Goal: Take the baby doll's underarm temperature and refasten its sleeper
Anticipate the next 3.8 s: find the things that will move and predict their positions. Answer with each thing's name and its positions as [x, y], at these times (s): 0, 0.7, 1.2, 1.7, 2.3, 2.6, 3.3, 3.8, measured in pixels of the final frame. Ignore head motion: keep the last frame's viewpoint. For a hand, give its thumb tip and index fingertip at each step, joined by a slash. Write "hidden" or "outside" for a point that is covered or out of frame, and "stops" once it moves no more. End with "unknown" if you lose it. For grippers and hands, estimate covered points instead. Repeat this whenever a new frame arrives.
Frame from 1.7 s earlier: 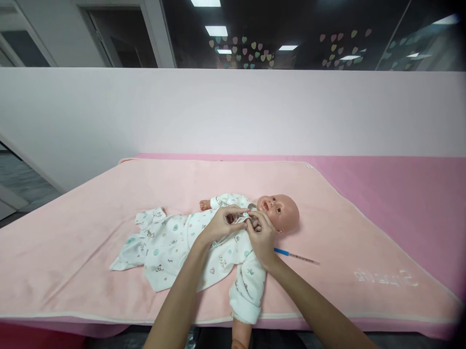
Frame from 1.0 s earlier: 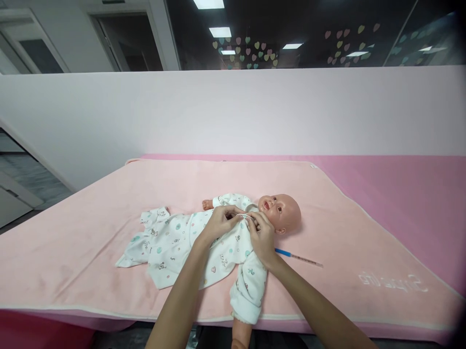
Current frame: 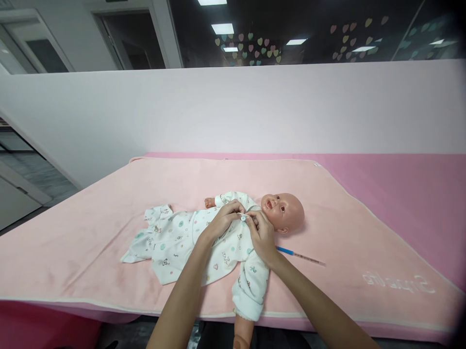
white patterned baby sleeper: [221, 245] [222, 245] [219, 247] [204, 239] [199, 245] stops
left hand: [242, 214]/[243, 217] [243, 214]/[244, 215] [246, 221]/[246, 213] [230, 235]/[232, 222] [232, 236]/[234, 228] [233, 237]/[234, 229] [232, 237]/[233, 232] [234, 236]/[235, 228]
right hand: [250, 218]/[246, 217] [246, 220]/[243, 212] [252, 217]/[247, 213] [241, 231]/[231, 218] [238, 232]/[234, 230] [240, 233]/[233, 227] stops

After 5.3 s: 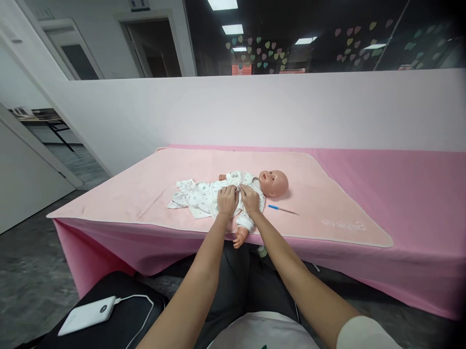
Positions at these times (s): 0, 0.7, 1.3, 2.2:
right hand: [242, 187]/[239, 186] [243, 188]/[240, 188] [244, 187]/[242, 188] [247, 187]/[247, 193]

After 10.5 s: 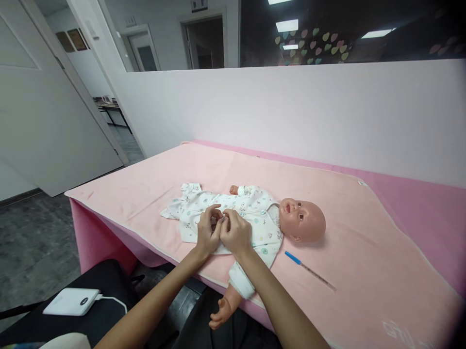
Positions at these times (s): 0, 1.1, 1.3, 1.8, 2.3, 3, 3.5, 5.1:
thermometer with blue end: [308, 269] [308, 269] [308, 269] [308, 269] [308, 269] [308, 269] [307, 273] [302, 238]
white patterned baby sleeper: [221, 215] [222, 216] [222, 216] [222, 216] [220, 215] [225, 220] [226, 221] [232, 224]
left hand: [220, 219]/[220, 207] [224, 221]/[226, 220] [224, 221]/[224, 221] [223, 220]/[225, 219] [227, 223]/[228, 219] [223, 220]/[225, 217] [216, 216]/[215, 211] [85, 163]/[165, 147]
right hand: [228, 219]/[223, 213] [233, 218]/[227, 210] [234, 218]/[228, 208] [235, 216]/[228, 208] [237, 216]/[230, 208] [272, 236]/[264, 227] [324, 284]/[320, 286] [328, 230]/[343, 265]

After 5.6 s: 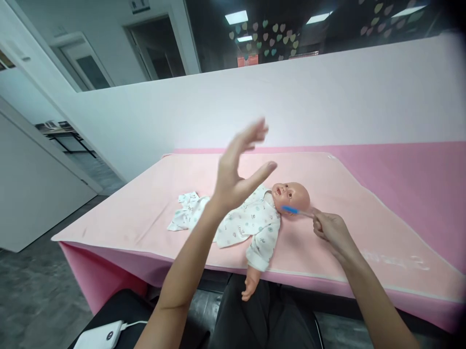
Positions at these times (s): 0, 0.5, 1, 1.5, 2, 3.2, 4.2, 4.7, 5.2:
thermometer with blue end: [302, 213] [297, 231] [295, 227] [295, 227] [295, 227] [295, 227] [295, 227] [296, 227] [289, 205]
white patterned baby sleeper: [233, 221] [226, 215] [226, 216] [226, 214] [226, 214] [224, 214] [224, 214] [228, 217] [228, 218]
left hand: [270, 170]/[266, 147] [260, 204]/[264, 201] [255, 205]/[257, 204] [255, 206]/[258, 204] [241, 211]/[244, 207] [232, 216]/[234, 217] [224, 216]/[226, 213] [254, 207]/[254, 203] [238, 180]/[240, 183]
right hand: [311, 207]/[322, 227] [312, 222]/[315, 233] [260, 205]/[253, 198] [262, 204]/[255, 197] [263, 204]/[257, 194] [256, 210]/[250, 209] [255, 214]/[246, 208] [316, 231]/[308, 223] [308, 212]/[302, 212]

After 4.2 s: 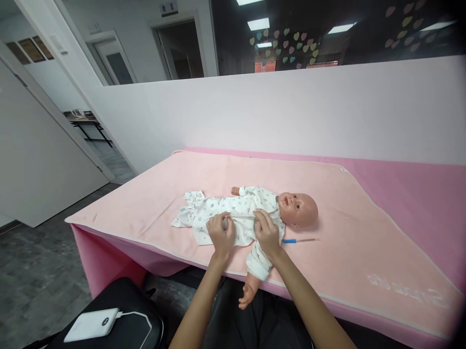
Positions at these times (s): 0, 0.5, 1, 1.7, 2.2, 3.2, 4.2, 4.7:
thermometer with blue end: [300, 240] [301, 239] [297, 217] hidden hidden hidden hidden hidden
white patterned baby sleeper: [229, 217] [232, 220] [232, 221] [232, 223] [231, 222] [237, 224] stops
left hand: [228, 219]/[231, 216] [259, 214]/[260, 209] [246, 184]/[248, 188] [258, 192]/[259, 189] [232, 188]/[242, 187] [257, 189]/[249, 195] [245, 189]/[237, 198] [245, 189]/[237, 198]
right hand: [260, 221]/[252, 214] [322, 247]/[314, 237] [317, 227]/[310, 225] [266, 191]/[262, 190] [275, 199]/[271, 201] unknown

